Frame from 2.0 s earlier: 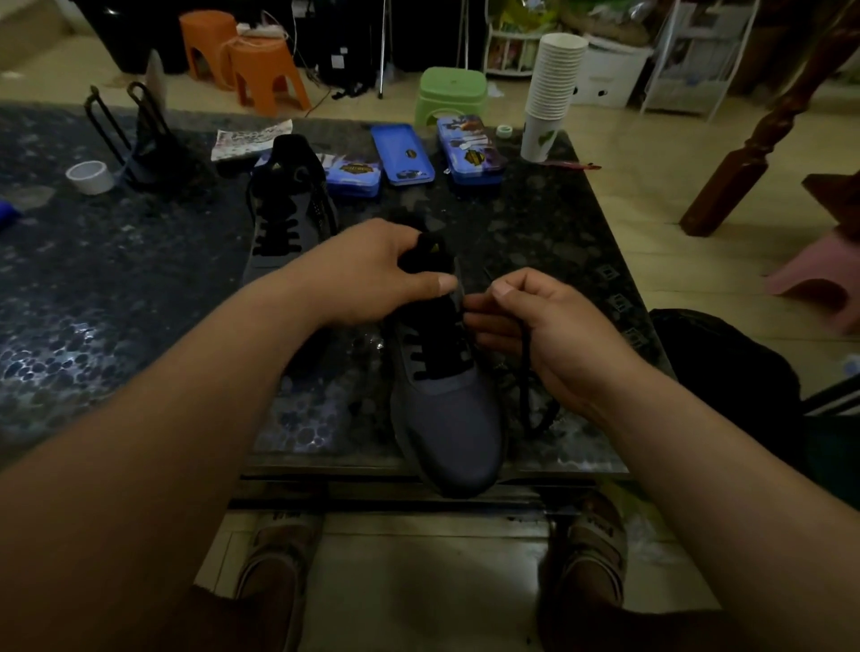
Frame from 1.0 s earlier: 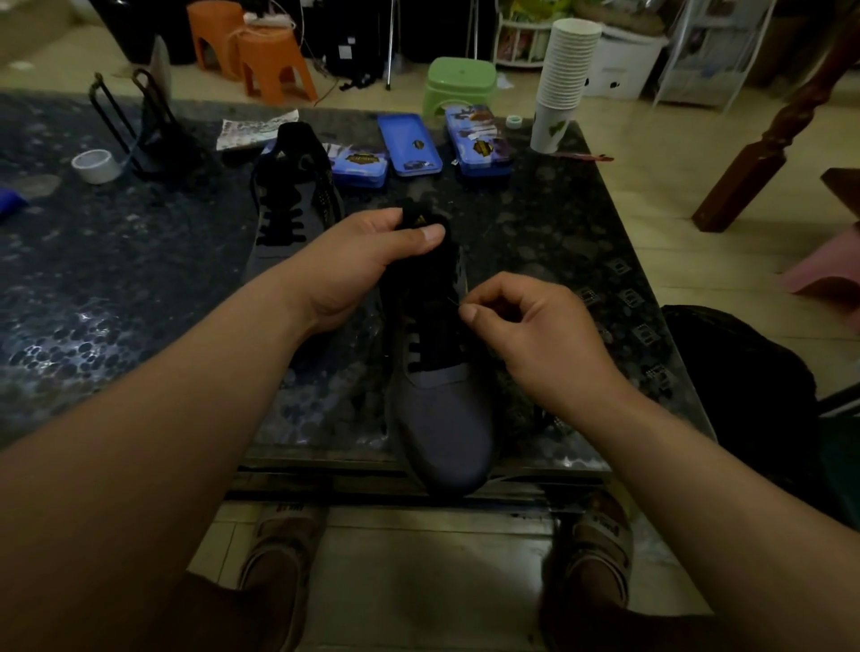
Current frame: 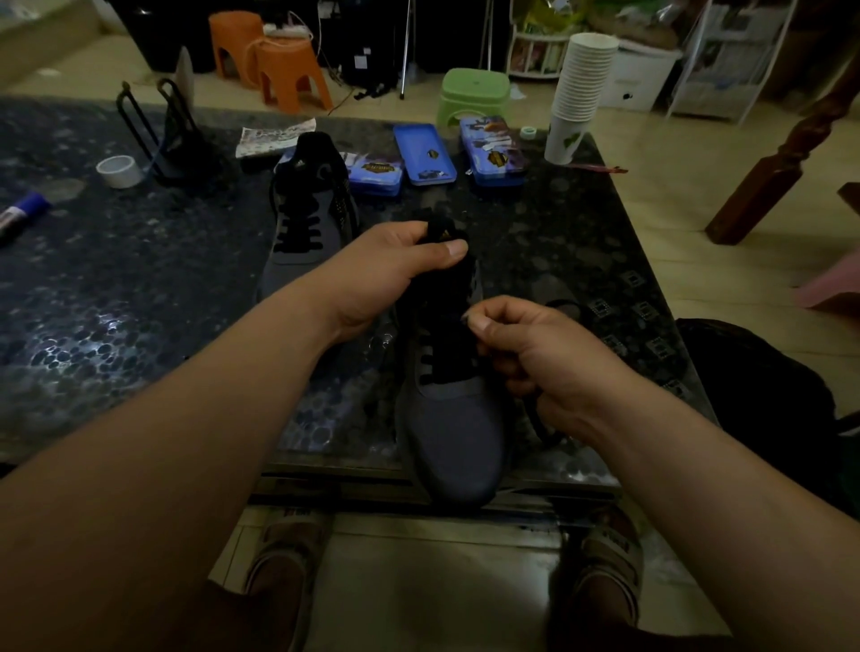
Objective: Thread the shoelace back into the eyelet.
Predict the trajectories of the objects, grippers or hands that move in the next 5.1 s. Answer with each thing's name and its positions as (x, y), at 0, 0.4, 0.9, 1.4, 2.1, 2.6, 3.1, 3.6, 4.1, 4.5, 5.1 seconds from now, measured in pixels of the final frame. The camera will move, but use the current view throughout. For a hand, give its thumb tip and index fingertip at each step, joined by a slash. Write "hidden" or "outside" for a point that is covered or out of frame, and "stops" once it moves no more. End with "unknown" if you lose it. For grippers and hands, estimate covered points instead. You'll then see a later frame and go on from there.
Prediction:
gray and black sneaker: (450, 368) (453, 375) (451, 371) (451, 374) (425, 384) (414, 397) (428, 426) stops
black shoelace: (460, 325) (459, 328) (461, 326) (457, 331) (436, 341) (436, 338) (435, 322) (406, 312) (443, 333) (444, 326) (450, 324)
left hand: (457, 252)/(465, 258) (456, 254)/(461, 260) (456, 253)/(461, 259) (464, 250)/(465, 265) (418, 272)/(418, 266) (425, 331)/(427, 333) (325, 236)/(327, 239) (293, 261)/(300, 269) (365, 302)/(340, 325) (351, 289)/(329, 306) (355, 275)/(328, 321)
right hand: (469, 317)/(466, 325) (468, 317)/(465, 328) (469, 325)/(468, 330) (468, 308)/(465, 324) (442, 333)/(447, 335) (443, 333)/(446, 334) (509, 288)/(506, 294) (524, 319)/(509, 298) (498, 326)/(501, 344) (508, 316)/(511, 332) (521, 302)/(517, 313)

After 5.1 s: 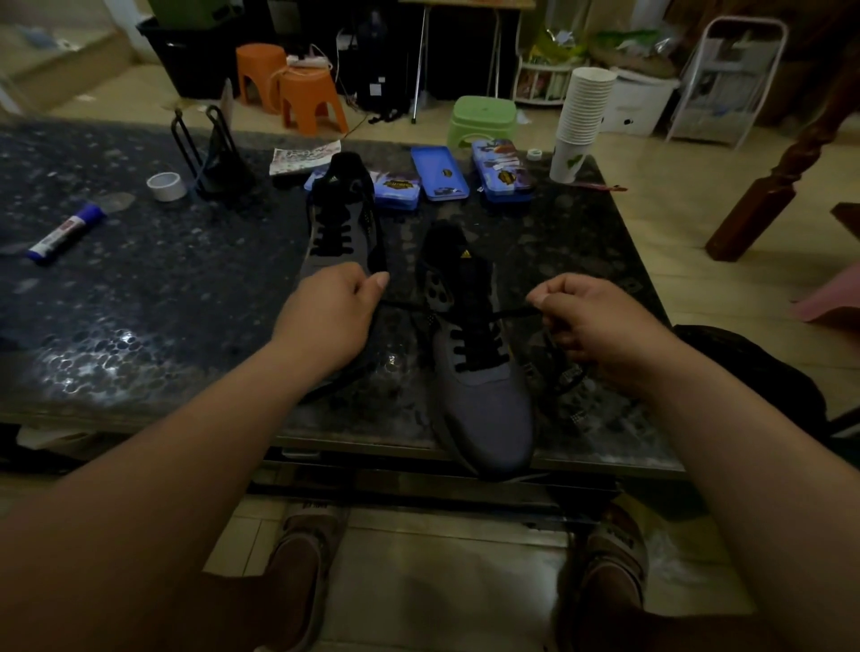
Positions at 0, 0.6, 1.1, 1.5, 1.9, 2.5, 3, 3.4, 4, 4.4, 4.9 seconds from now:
black shoelace: (468, 316) (451, 277) (482, 252) (471, 313) (471, 299) (548, 329) (460, 323) (461, 330) (448, 323) stops
left hand: (386, 273)/(361, 312) (452, 234)/(450, 251) (380, 220)/(346, 265) (457, 280)/(477, 280) (442, 237)/(447, 239) (437, 324)/(445, 311) (430, 311)/(436, 306) stops
right hand: (531, 298)/(527, 307) (434, 305)/(430, 260) (556, 258)/(536, 252) (450, 247)/(445, 228) (480, 260)/(474, 281) (573, 214)/(566, 232) (470, 316)/(464, 319) (474, 327)/(472, 330) (452, 320)/(454, 326) (465, 321)/(455, 329) (464, 319)/(459, 322)

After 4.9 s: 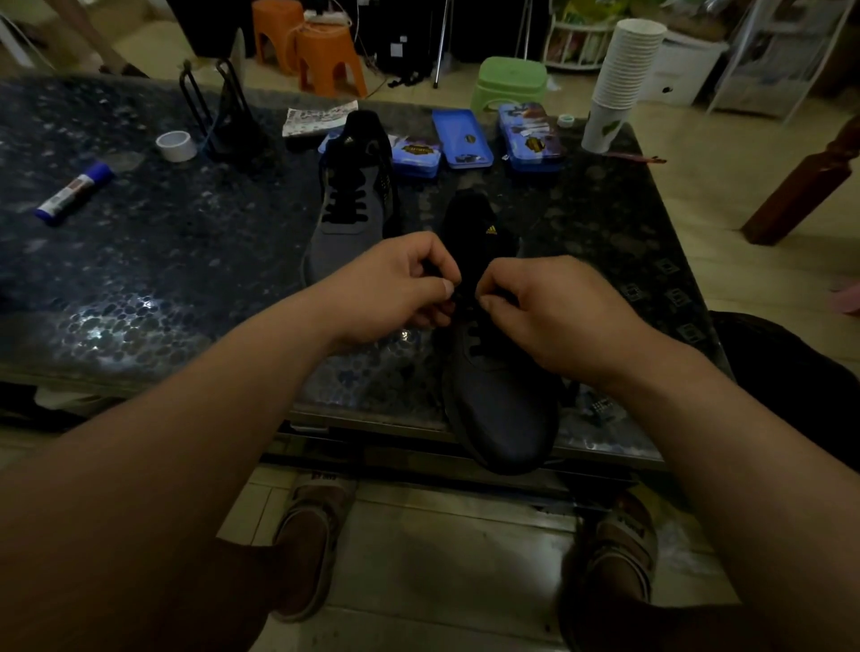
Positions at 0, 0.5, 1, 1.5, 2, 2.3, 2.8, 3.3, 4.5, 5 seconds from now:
black shoelace: (472, 304) (470, 298) (463, 298) (472, 290) (439, 288) (436, 285) (517, 322) (571, 273) (496, 286) (508, 303)
left hand: (445, 288)/(451, 282) (457, 289)/(463, 255) (453, 298)/(432, 259) (379, 216)/(373, 222) (365, 236)/(324, 254) (342, 229)/(307, 241) (473, 307)/(495, 261) (557, 266)/(535, 274) (494, 271)/(488, 289) (496, 290)/(500, 304)
right hand: (485, 296)/(480, 300) (475, 290)/(472, 293) (473, 288)/(468, 291) (523, 240)/(512, 247) (520, 266)/(523, 285) (505, 301)/(533, 322) (511, 330)/(540, 357) (575, 261)/(569, 277) (515, 254)/(540, 283) (541, 276)/(527, 301)

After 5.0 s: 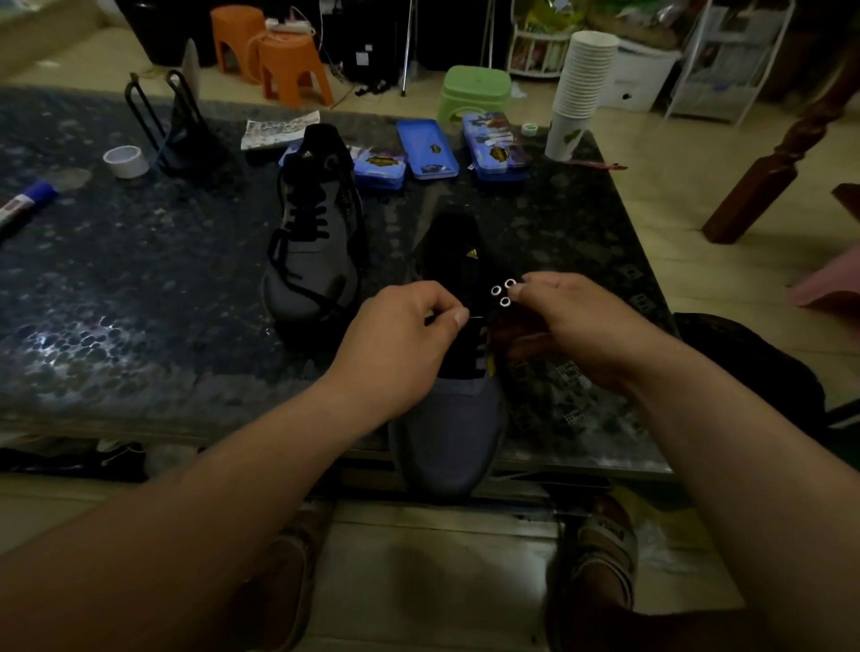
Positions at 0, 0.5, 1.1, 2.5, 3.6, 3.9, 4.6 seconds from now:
gray and black sneaker: (454, 366) (456, 368) (453, 364) (457, 312) (451, 358) (454, 359) (461, 358)
black shoelace: (473, 320) (482, 325) (515, 329) (565, 397) (540, 326) (532, 307) (484, 315)
left hand: (460, 307)/(465, 321) (479, 308)/(478, 323) (457, 294)/(466, 284) (560, 351)/(556, 352) (480, 256)/(478, 269) (471, 245)/(479, 254) (471, 245)/(480, 259)
right hand: (506, 290)/(494, 316) (500, 293)/(488, 318) (520, 282)/(525, 310) (550, 324)/(552, 328) (517, 262)/(506, 276) (523, 271)/(504, 274) (496, 294)/(493, 301)

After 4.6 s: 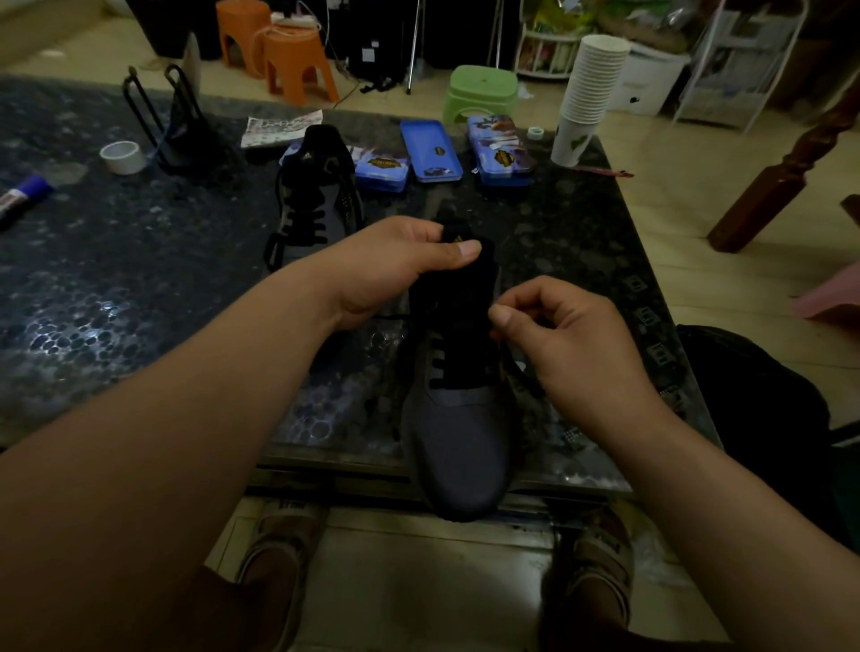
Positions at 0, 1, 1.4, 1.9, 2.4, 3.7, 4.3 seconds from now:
black shoelace: (484, 331) (462, 325) (463, 318) (448, 315) (420, 302) (432, 204) (507, 377)
left hand: (473, 257)/(481, 272) (484, 259)/(482, 277) (445, 294)/(439, 289) (389, 238)/(389, 248) (399, 301)/(371, 322) (405, 193)/(390, 245) (420, 208)/(385, 265)
right hand: (497, 309)/(494, 316) (471, 302)/(468, 321) (474, 311)/(472, 314) (493, 286)/(489, 303) (531, 273)/(515, 275) (457, 204)/(445, 243) (436, 244)/(431, 268)

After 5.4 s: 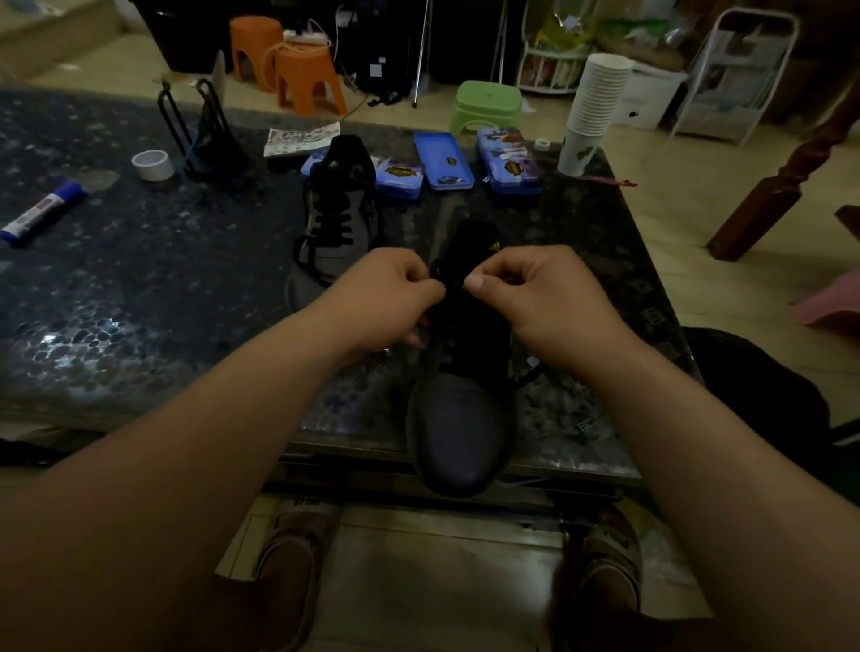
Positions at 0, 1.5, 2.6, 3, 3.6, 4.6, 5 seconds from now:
black shoelace: (457, 293) (415, 298) (427, 291) (430, 294) (478, 208) (474, 256) (469, 267)
left hand: (442, 284)/(430, 298) (398, 241)/(396, 262) (408, 273)/(393, 284) (408, 295)/(405, 302) (395, 213)/(419, 208) (462, 267)/(477, 276) (460, 273)/(463, 275)
right hand: (471, 277)/(467, 285) (489, 251)/(485, 242) (518, 262)/(494, 249) (518, 262)/(497, 247) (574, 199)/(560, 212) (489, 251)/(483, 258) (478, 263)/(489, 272)

